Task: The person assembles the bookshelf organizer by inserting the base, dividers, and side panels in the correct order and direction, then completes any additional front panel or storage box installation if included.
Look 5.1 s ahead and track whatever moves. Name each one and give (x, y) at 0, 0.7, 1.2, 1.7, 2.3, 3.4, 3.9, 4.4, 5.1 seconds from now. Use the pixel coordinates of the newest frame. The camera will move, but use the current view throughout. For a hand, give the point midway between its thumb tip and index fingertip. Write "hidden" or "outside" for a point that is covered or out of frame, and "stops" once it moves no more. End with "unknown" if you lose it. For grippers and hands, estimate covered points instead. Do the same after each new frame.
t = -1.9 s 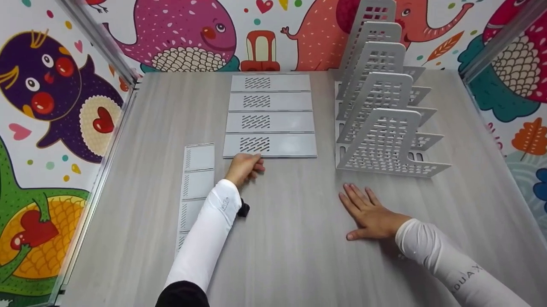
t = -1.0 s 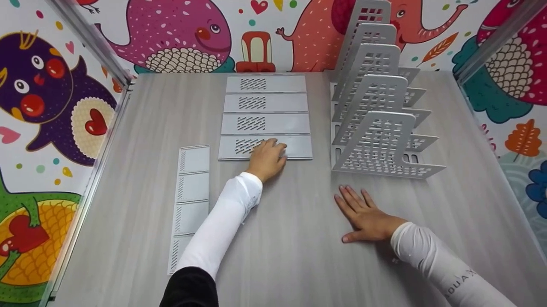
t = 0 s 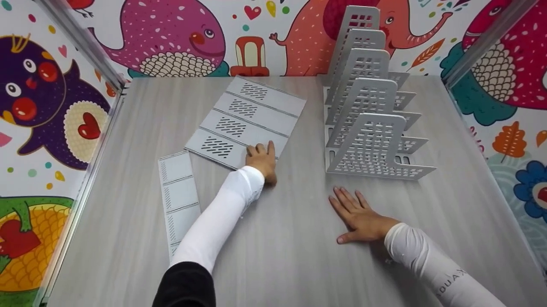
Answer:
wide grey slotted base panel: (248, 122) (244, 120) (241, 119) (249, 118) (244, 125) (246, 131) (239, 130) stops
left hand: (271, 164) (225, 162) (277, 152) (289, 169) (271, 153) (238, 171) (223, 166) (233, 161) (251, 166)
right hand: (333, 222) (334, 222) (333, 223) (332, 222) (333, 223) (333, 222) (334, 222) (397, 155) (385, 144)

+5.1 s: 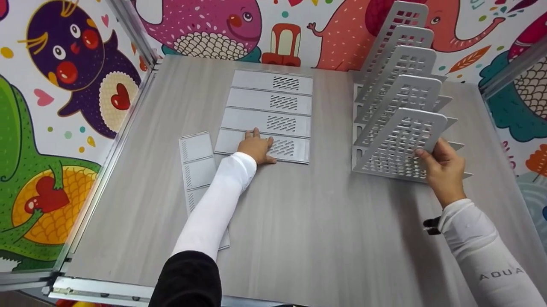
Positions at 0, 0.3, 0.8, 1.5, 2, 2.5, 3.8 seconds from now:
grey perforated divider rack: (403, 106) (406, 107) (422, 110) (428, 102) (436, 96) (426, 98) (397, 102)
right hand: (417, 148) (425, 148) (442, 151) (437, 138) (428, 135) (389, 141) (342, 158)

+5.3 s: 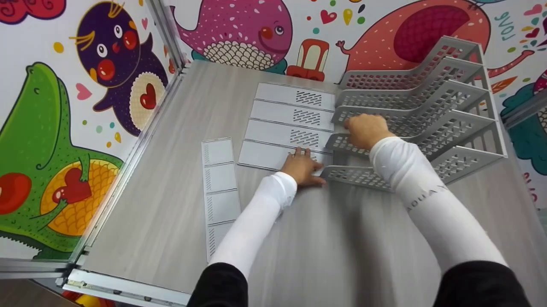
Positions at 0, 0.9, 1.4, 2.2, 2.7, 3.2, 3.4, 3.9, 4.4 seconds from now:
right hand: (349, 138) (344, 141) (341, 145) (335, 167) (342, 175) (343, 174) (344, 174) (344, 176) (351, 102)

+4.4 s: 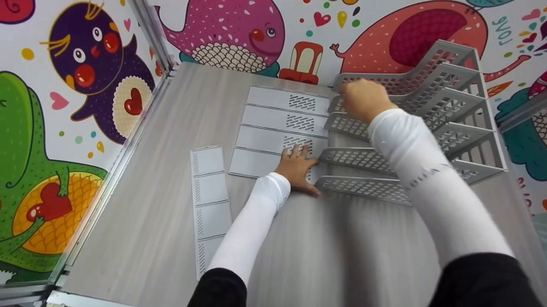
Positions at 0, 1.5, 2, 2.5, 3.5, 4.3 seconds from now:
grey perforated divider rack: (412, 130) (406, 127) (406, 126) (408, 125) (406, 123) (401, 125)
right hand: (346, 110) (343, 126) (337, 109) (340, 103) (336, 76) (348, 80)

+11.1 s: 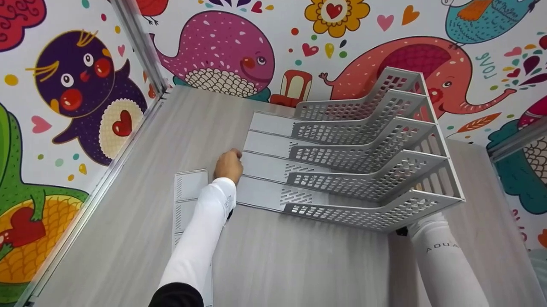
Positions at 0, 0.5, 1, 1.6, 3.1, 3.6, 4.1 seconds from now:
wide grey slotted base panel: (289, 160) (288, 161) (292, 161) (305, 163) (309, 164) (297, 157) (283, 149)
grey perforated divider rack: hidden hidden (381, 153) (378, 152) (343, 151) (333, 152) (321, 153)
left hand: (239, 162) (240, 163) (245, 164) (255, 167) (252, 199) unknown

